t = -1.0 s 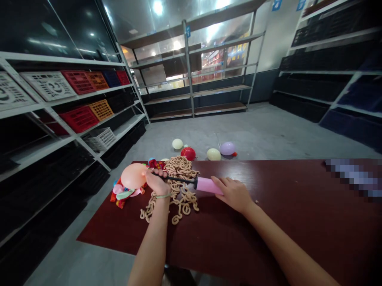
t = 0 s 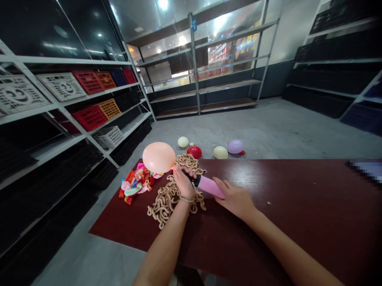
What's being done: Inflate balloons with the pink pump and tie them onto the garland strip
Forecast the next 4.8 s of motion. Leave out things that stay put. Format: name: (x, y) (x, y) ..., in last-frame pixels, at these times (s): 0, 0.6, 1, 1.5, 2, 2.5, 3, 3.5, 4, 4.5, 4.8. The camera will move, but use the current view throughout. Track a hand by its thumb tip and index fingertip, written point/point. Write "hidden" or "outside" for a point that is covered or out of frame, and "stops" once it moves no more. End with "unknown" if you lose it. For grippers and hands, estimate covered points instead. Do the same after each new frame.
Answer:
peach balloon: (159, 157) (141, 170) (152, 165) (139, 172) (131, 171) (160, 158) (132, 174) (138, 170) (151, 163) (128, 180) (152, 160)
left hand: (179, 165)/(184, 170) (164, 165)/(168, 168) (168, 163)/(174, 168) (157, 165)/(163, 169) (154, 165)/(158, 168) (172, 164)/(178, 168) (152, 166)/(157, 170) (164, 165)/(167, 169) (172, 164)/(176, 169) (153, 166)/(157, 169) (173, 165)/(179, 170)
right hand: (219, 193)/(213, 179) (222, 194)/(217, 179) (216, 195)/(211, 180) (214, 196)/(213, 179) (222, 191)/(220, 176) (213, 200)/(211, 181) (224, 192)/(218, 178) (219, 193)/(217, 176) (212, 196)/(212, 180) (221, 190)/(220, 179) (213, 195)/(212, 180)

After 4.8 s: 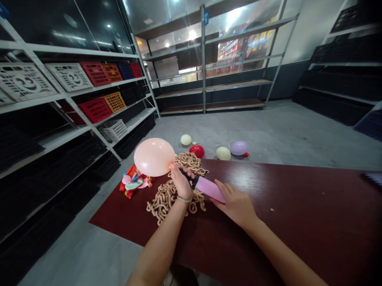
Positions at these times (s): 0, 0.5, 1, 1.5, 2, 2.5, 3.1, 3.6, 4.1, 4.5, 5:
pink hand pump: (204, 186) (203, 185) (211, 182) (204, 186) (205, 186) (205, 186) (204, 187) (209, 186) (204, 185) (210, 184) (209, 183)
peach balloon: (154, 156) (137, 174) (123, 173) (160, 152) (128, 182) (138, 159) (160, 155) (122, 186) (142, 159) (126, 177) (130, 169)
left hand: (175, 163)/(181, 168) (162, 162)/(168, 167) (157, 163)/(161, 166) (176, 163)/(182, 169) (158, 163)/(163, 167) (160, 162)/(166, 167) (173, 164)/(180, 168) (150, 165)/(157, 168) (166, 162)/(171, 166) (160, 164)/(164, 167) (160, 164)/(165, 166)
right hand: (214, 197)/(214, 182) (215, 195)/(215, 181) (226, 190)/(223, 177) (215, 197)/(214, 183) (218, 196)/(217, 182) (218, 196)/(217, 181) (211, 199)/(211, 184) (222, 195)/(221, 181) (218, 197)/(216, 181) (224, 193)/(223, 179) (223, 192)/(221, 178)

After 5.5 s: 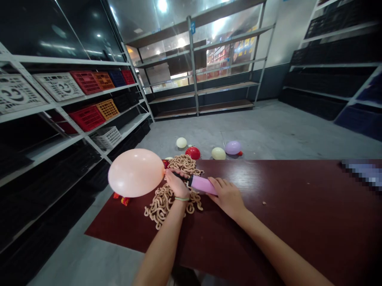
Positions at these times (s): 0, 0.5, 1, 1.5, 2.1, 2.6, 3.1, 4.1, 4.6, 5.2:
pink hand pump: (199, 184) (209, 179) (199, 184) (198, 186) (207, 182) (198, 185) (201, 185) (200, 186) (208, 183) (210, 183)
peach balloon: (136, 172) (119, 179) (134, 175) (120, 181) (115, 180) (134, 172) (117, 179) (135, 170) (122, 171) (125, 171)
left hand: (168, 169)/(174, 172) (151, 171)/(155, 173) (168, 168)/(172, 171) (158, 170)/(162, 172) (149, 170)/(153, 172) (166, 168)/(172, 171) (156, 169)/(160, 172) (170, 165)/(175, 170) (158, 166)/(162, 169) (161, 165)/(168, 168)
right hand: (211, 191)/(210, 179) (226, 183)/(221, 172) (213, 192)/(210, 179) (211, 195)/(210, 181) (223, 186)/(218, 174) (213, 192)/(211, 179) (217, 192)/(213, 179) (211, 196)/(209, 181) (222, 189)/(218, 177) (223, 189)/(218, 177)

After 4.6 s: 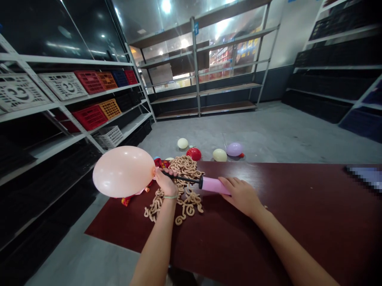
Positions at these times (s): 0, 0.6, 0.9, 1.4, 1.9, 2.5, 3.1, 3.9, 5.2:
pink hand pump: (209, 184) (211, 185) (204, 187) (206, 185) (212, 188) (204, 201) (209, 205) stops
peach balloon: (124, 171) (126, 171) (124, 183) (137, 168) (118, 169) (190, 140) (201, 146) (211, 151) (198, 141)
left hand: (159, 167)/(163, 170) (162, 165)/(168, 169) (166, 167)/(172, 171) (169, 166)/(175, 169) (158, 163)/(164, 168) (191, 170)/(190, 175) (196, 174)/(197, 178) (199, 174)/(201, 179) (181, 166)/(183, 167)
right hand: (223, 191)/(219, 179) (224, 191)/(219, 178) (217, 195)/(212, 181) (220, 194)/(214, 178) (224, 196)/(219, 180) (216, 204)/(210, 190) (216, 181)/(205, 172) (201, 174)/(191, 171) (201, 181)/(199, 181)

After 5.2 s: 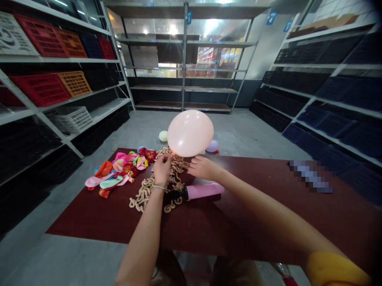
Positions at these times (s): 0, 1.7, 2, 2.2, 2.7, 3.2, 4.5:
peach balloon: (190, 133) (206, 149) (204, 147) (198, 144) (182, 136) (182, 136) (195, 146)
tan curly balloon clip: hidden (175, 140) (178, 148) (181, 153) (185, 156) (184, 157) (191, 158)
left hand: (172, 155)/(173, 157) (183, 159)/(183, 160) (179, 157)/(179, 158) (178, 156)/(179, 159) (177, 155)/(178, 160) (178, 156)/(179, 160) (193, 165)/(193, 166)
right hand: (190, 170)/(187, 171) (178, 130)/(178, 134) unknown

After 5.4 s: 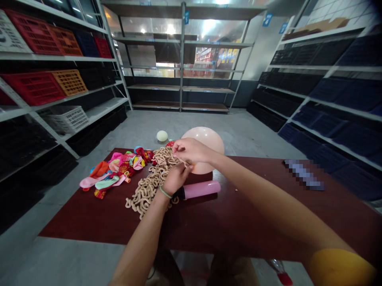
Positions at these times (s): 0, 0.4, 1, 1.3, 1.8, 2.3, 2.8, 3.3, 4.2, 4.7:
peach balloon: (203, 149) (206, 150) (206, 150) (208, 151) (206, 151) (203, 153) (203, 153) (203, 152) (202, 151) (193, 142)
left hand: (192, 166)/(190, 172) (185, 159)/(188, 167) (185, 158)/(185, 167) (187, 160)/(186, 164) (188, 167)/(187, 164) (182, 164)/(179, 162) (183, 164)/(180, 162) (183, 165)/(183, 163) (180, 158)/(179, 160) (184, 161)/(183, 162)
right hand: (177, 155)/(175, 155) (188, 154)/(188, 160) (187, 160)/(189, 161) (192, 160)/(192, 163) (189, 159)/(189, 162) (185, 161)/(187, 164) (186, 160)/(186, 161) (187, 160)/(188, 163) (196, 159)/(192, 160) (195, 165)/(191, 151)

